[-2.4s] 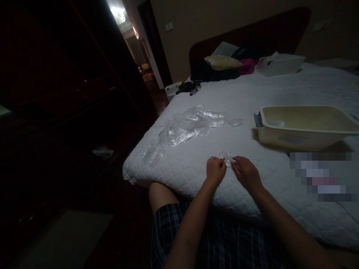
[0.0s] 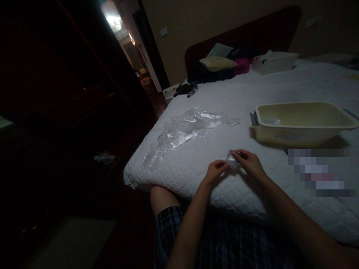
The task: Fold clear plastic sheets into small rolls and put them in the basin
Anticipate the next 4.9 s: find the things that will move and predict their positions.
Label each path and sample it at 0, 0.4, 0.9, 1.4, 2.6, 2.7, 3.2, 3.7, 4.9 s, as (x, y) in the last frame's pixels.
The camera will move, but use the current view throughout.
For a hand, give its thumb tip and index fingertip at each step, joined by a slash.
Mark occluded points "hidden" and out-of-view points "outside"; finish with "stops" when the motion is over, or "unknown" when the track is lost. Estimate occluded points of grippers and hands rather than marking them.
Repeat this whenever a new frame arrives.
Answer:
small folded clear plastic sheet: (232, 159) (231, 158) (250, 151) (275, 117) (271, 123) (273, 123) hidden hidden (270, 119)
crinkled clear plastic sheet: (153, 157) (153, 157) (153, 157) (153, 157) (153, 157) (153, 157) (153, 157) (153, 157) (181, 159)
left hand: (230, 165)/(228, 165) (228, 163)/(227, 164) (232, 169)/(231, 168) (229, 169)/(232, 175) (230, 168)/(232, 175) (231, 168)/(232, 175) (230, 169)/(232, 175) (232, 169)/(232, 175) (184, 166)/(186, 167)
right hand: (231, 153)/(231, 153) (232, 156)/(232, 155) (253, 146)/(254, 147) (273, 111)/(284, 106) (273, 113)/(272, 114) (276, 109)/(276, 111) unknown

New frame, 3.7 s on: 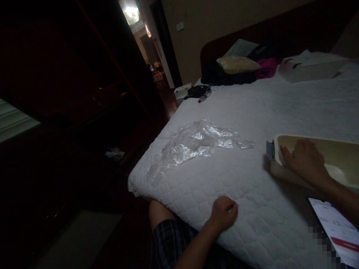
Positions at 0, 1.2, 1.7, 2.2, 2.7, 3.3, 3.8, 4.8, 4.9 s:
crinkled clear plastic sheet: (155, 172) (182, 180) (220, 190) (223, 196) (226, 197) (230, 207) (221, 214) (227, 217) (227, 221)
left hand: (236, 204)/(236, 209) (184, 188)/(187, 190) (206, 176)/(216, 182) (214, 184)/(213, 185) (201, 175)/(209, 182) (202, 175)/(212, 185) (207, 179)/(215, 188) (217, 183)/(217, 189) (217, 188)/(219, 193)
right hand: (281, 144)/(289, 139) (219, 191)/(217, 186) (223, 193)/(225, 188) (237, 196)/(239, 188) (247, 198)/(249, 192) (279, 202)/(294, 201) (217, 186)/(217, 182) (234, 195)/(240, 188) (235, 195)/(239, 193)

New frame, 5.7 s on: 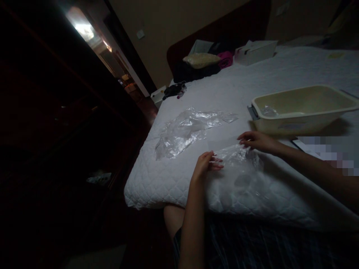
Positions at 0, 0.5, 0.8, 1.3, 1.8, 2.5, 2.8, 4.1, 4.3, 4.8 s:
crinkled clear plastic sheet: (239, 173) (235, 164) (235, 173) (235, 172) (236, 164) (236, 165) (238, 167) (236, 166) (236, 166) (238, 168)
left hand: (215, 150)/(215, 156) (213, 158)/(211, 153) (222, 156)/(219, 147) stops
right hand: (239, 143)/(238, 141) (235, 140)/(233, 134) (226, 153)/(223, 144) (231, 158)/(226, 145) (244, 151)/(237, 143) (242, 187)/(237, 189) (267, 221)/(251, 220) (243, 162)/(239, 149) (244, 159)/(242, 146) (243, 158)/(242, 147)

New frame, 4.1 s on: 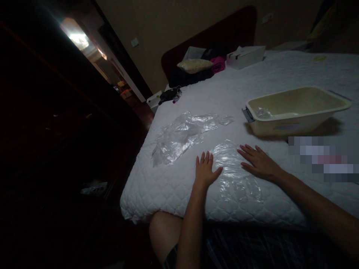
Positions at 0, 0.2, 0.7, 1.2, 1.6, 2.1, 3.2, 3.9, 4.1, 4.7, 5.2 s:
right hand: (241, 165)/(236, 152) (242, 162)/(239, 149) (241, 161)/(239, 149) (244, 155)/(241, 147) (246, 147)/(243, 145) (235, 200)/(225, 201) (232, 184)/(229, 182) (241, 173)/(243, 168) (242, 174)/(242, 172) (241, 179)/(238, 179) (255, 190)/(245, 188)

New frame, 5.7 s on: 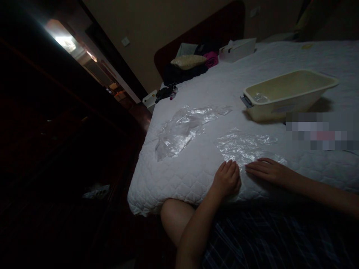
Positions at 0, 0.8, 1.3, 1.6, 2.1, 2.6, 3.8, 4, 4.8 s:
left hand: (240, 178)/(239, 166) (239, 179)/(239, 169) (240, 180)/(239, 169) (240, 180)/(239, 169) (240, 181)/(239, 169) (242, 180)/(241, 170) (239, 178)/(243, 172) stops
right hand: (259, 173)/(245, 172) (257, 172)/(245, 172) (247, 161)/(241, 155) (244, 159)/(242, 157) (244, 160)/(240, 158) (266, 162)/(257, 161) (265, 172)/(253, 170) (257, 166)/(248, 160) (248, 160)/(247, 161)

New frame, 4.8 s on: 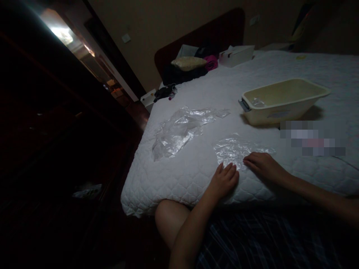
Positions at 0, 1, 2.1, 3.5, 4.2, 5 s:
crinkled clear plastic sheet: (237, 152) (233, 151) (232, 152) (234, 152) (232, 152) (227, 151)
left hand: (234, 180)/(238, 175) (232, 176)/(235, 170) (238, 183)/(241, 175) (239, 183)/(241, 173) (239, 184)/(242, 174) (249, 180)/(242, 165)
right hand: (244, 162)/(243, 163) (258, 171)/(250, 169) (244, 160)/(243, 159) (264, 158)/(268, 159) (251, 152)/(247, 152) (245, 152)/(240, 153)

